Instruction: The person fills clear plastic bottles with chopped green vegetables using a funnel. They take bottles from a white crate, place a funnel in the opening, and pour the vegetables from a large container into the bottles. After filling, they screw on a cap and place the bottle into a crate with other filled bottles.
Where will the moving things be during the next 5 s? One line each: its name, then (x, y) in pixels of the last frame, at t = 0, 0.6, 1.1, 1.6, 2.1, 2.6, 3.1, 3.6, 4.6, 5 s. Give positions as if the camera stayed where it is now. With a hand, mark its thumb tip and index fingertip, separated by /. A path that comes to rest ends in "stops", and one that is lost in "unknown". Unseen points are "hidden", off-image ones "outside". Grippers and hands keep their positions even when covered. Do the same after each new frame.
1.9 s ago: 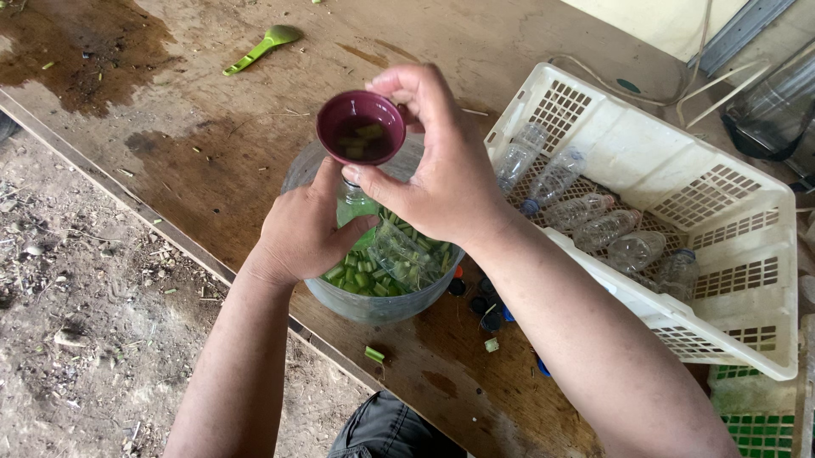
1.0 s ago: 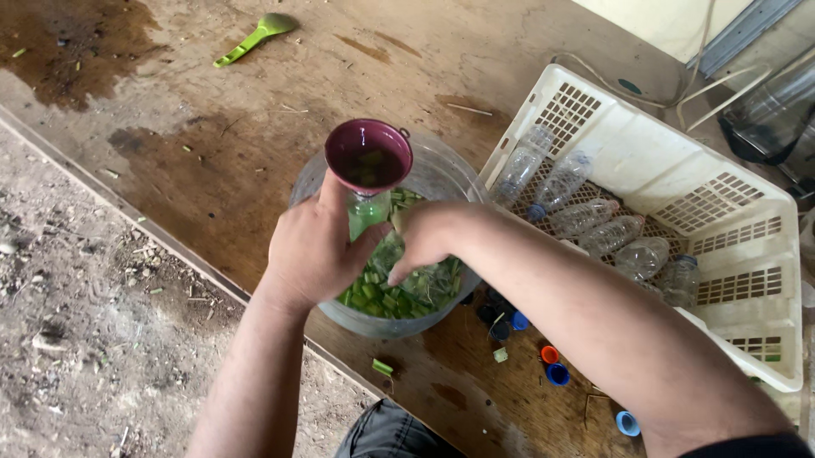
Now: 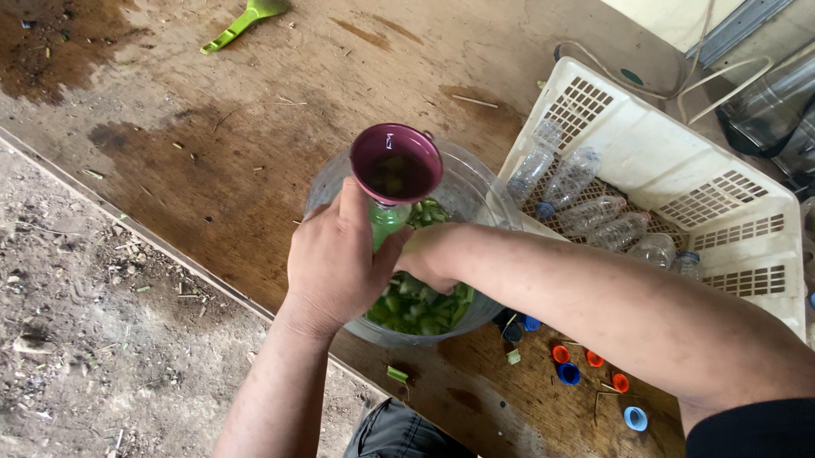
clear plastic scoop cup: (414, 282) (455, 258) (524, 177) (494, 143) (483, 142) (501, 158) (461, 218) (445, 239) (436, 282) (435, 281)
left hand: (404, 232)/(365, 181) (402, 231)/(363, 163) (406, 237)/(369, 167) (407, 241)/(375, 166) (409, 242)/(373, 166) (406, 240)/(374, 168) (406, 241)/(371, 173) (404, 238)/(370, 168) (405, 238)/(380, 164) (411, 241)/(384, 161)
right hand: (449, 285)/(391, 275) (464, 288)/(429, 236) (474, 213)/(494, 138) (463, 173)/(485, 94) (466, 166)/(481, 80) (461, 184)/(499, 118) (433, 241)/(463, 179) (438, 264)/(451, 199) (441, 287)/(440, 240) (439, 221)/(463, 126)

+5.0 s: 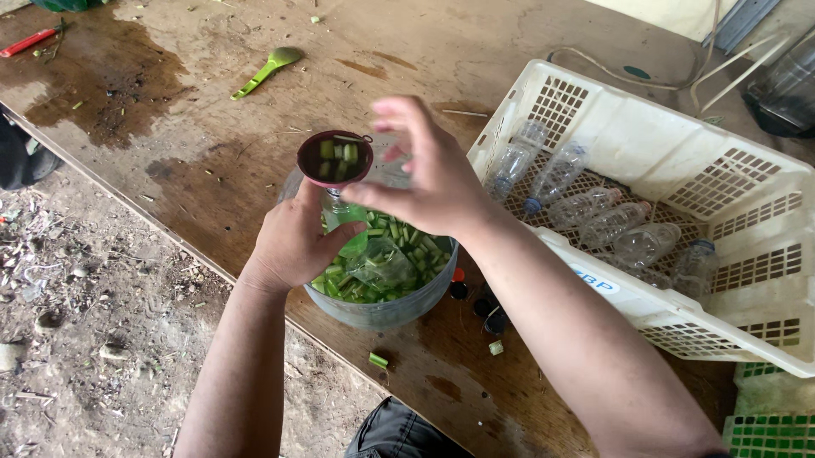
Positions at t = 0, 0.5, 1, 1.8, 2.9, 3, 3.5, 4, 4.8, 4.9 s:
purple funnel: (335, 158) (332, 148) (331, 131) (328, 129) (330, 138) (330, 134) (334, 161) stops
clear plastic bottle: (345, 221) (347, 224) (346, 221) (347, 221) (348, 221) (348, 220) (346, 226) (341, 217) (327, 211) (324, 211)
clear plastic scoop cup: (383, 265) (383, 265) (383, 265) (383, 265) (383, 265) (383, 265) (383, 265) (383, 265) (400, 255) (401, 254)
left hand: (360, 226)/(327, 156) (362, 226)/(324, 154) (362, 229)/(328, 169) (363, 231)/(328, 170) (365, 230)/(328, 166) (365, 229)/(330, 168) (364, 229)/(329, 160) (358, 224)/(314, 156) (348, 218)/(301, 154) (347, 216)/(303, 155)
right hand: (356, 197)/(382, 117) (319, 184)/(336, 100) (318, 168)/(341, 82) (318, 169)/(340, 80) (319, 179)/(339, 87) (319, 176)/(342, 88) (322, 201)/(340, 118) (416, 270)/(400, 227) (392, 216)/(385, 202) (377, 208)/(356, 192)

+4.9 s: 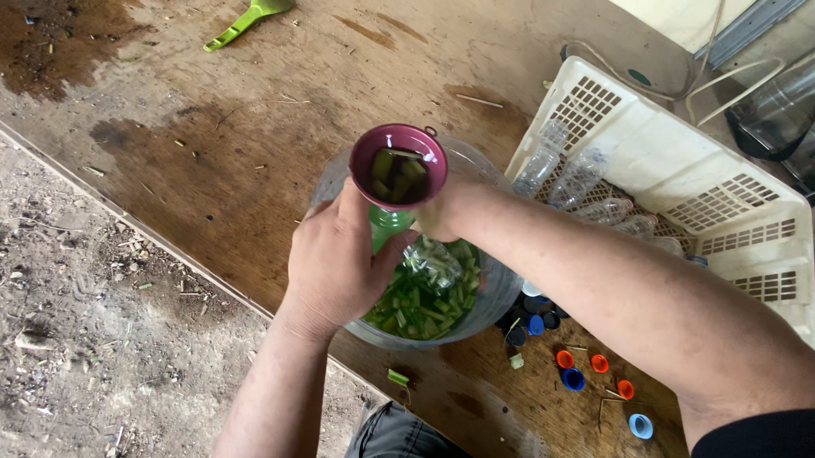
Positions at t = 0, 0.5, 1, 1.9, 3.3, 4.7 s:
purple funnel: (399, 167) (400, 166) (375, 158) (396, 173) (390, 168) (387, 163)
clear plastic scoop cup: (433, 261) (418, 273) (432, 261) (487, 142) (503, 150) (442, 298)
left hand: (413, 233)/(371, 161) (408, 234)/(368, 168) (397, 227)/(361, 155) (414, 242)/(383, 165) (409, 237)/(376, 165) (406, 234)/(381, 165)
right hand: (410, 210)/(384, 189) (432, 290)/(412, 260) (476, 285)/(421, 244) (467, 186)/(497, 84) (461, 202)/(500, 103) (432, 252)/(447, 156)

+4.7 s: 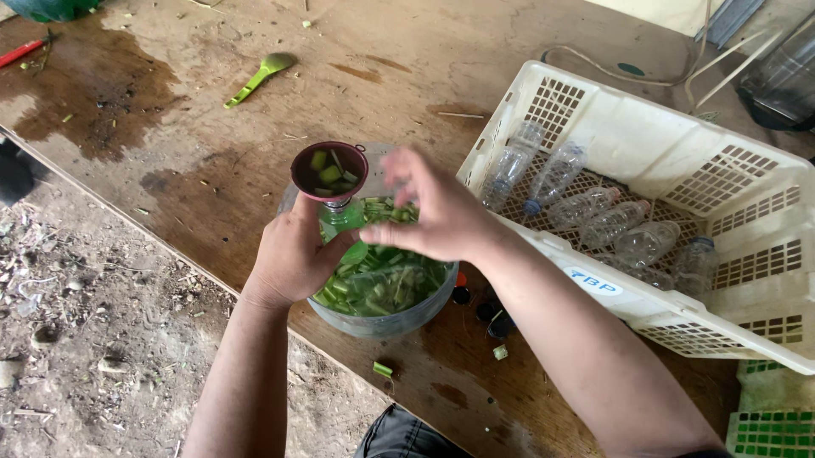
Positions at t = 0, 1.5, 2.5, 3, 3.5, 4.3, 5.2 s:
purple funnel: (329, 172) (331, 146) (327, 149) (327, 149) (327, 149) (327, 152) (326, 175)
left hand: (355, 233)/(324, 174) (365, 241)/(332, 190) (367, 242)/(332, 196) (365, 242)/(330, 195) (365, 243)/(329, 199) (365, 242)/(329, 197) (356, 230)/(319, 176)
right hand: (362, 243)/(381, 161) (318, 191)/(341, 89) (317, 196)/(343, 97) (315, 196)/(347, 100) (315, 198)/(348, 100) (314, 200)/(346, 105) (370, 183)/(380, 162)

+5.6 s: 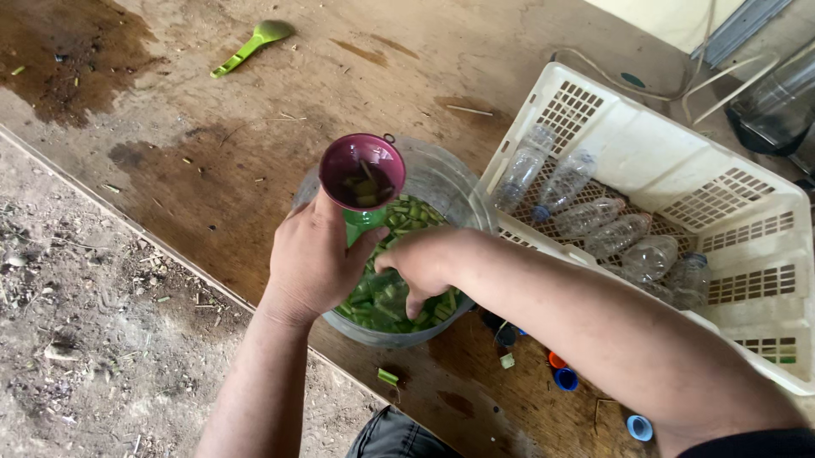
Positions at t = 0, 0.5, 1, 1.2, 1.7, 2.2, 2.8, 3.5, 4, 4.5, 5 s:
purple funnel: (362, 172) (366, 177) (365, 172) (360, 171) (356, 170) (361, 173) (366, 176) (353, 172) (356, 169) (373, 185) (372, 164)
clear plastic scoop cup: (392, 294) (401, 293) (397, 303) (402, 283) (437, 226) (438, 161) (433, 156) (438, 220) (410, 288) (408, 275) (408, 275)
right hand: (414, 319)/(384, 269) (407, 281)/(384, 259) (411, 305)/(387, 290) (416, 294)/(386, 269) (443, 239)/(446, 194) (451, 173)/(432, 125) (453, 178)/(424, 129) (448, 239)/(448, 205) (433, 310)/(416, 268) (361, 231)/(380, 117) (367, 201)/(382, 117)

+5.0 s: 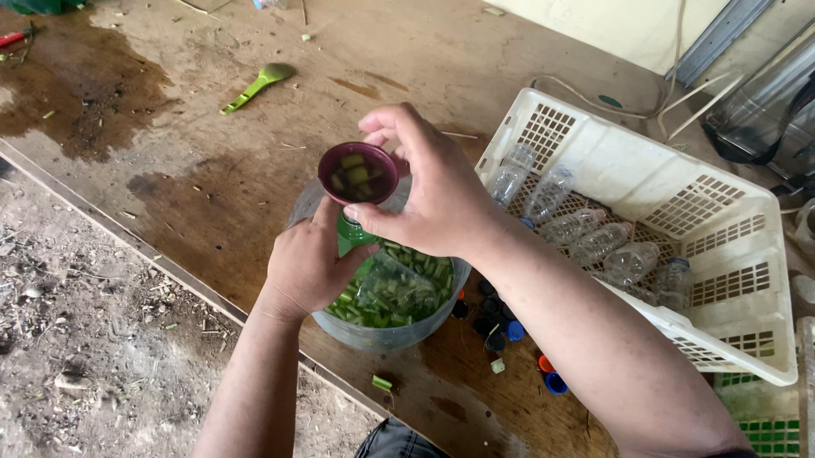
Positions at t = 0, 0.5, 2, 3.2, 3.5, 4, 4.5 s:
purple funnel: (358, 174) (360, 163) (387, 164) (409, 240) stops
clear plastic bottle: (355, 238) (356, 234) (357, 235) (387, 192) (520, 235) (544, 356) (537, 368)
black bottle cap: hidden hidden hidden hidden hidden (580, 316) (595, 338)
left hand: (375, 248)/(338, 184) (375, 250)/(338, 191) (376, 250)/(343, 199) (389, 206)/(383, 162) (507, 260)/(514, 207) (549, 383)/(558, 329) (545, 389)/(553, 339)
right hand: (354, 206)/(364, 134) (349, 193)/(361, 123) (372, 195)/(407, 125) (574, 271)/(599, 247) (609, 324)/(625, 310) (550, 332)/(552, 311) (564, 344)/(568, 322)

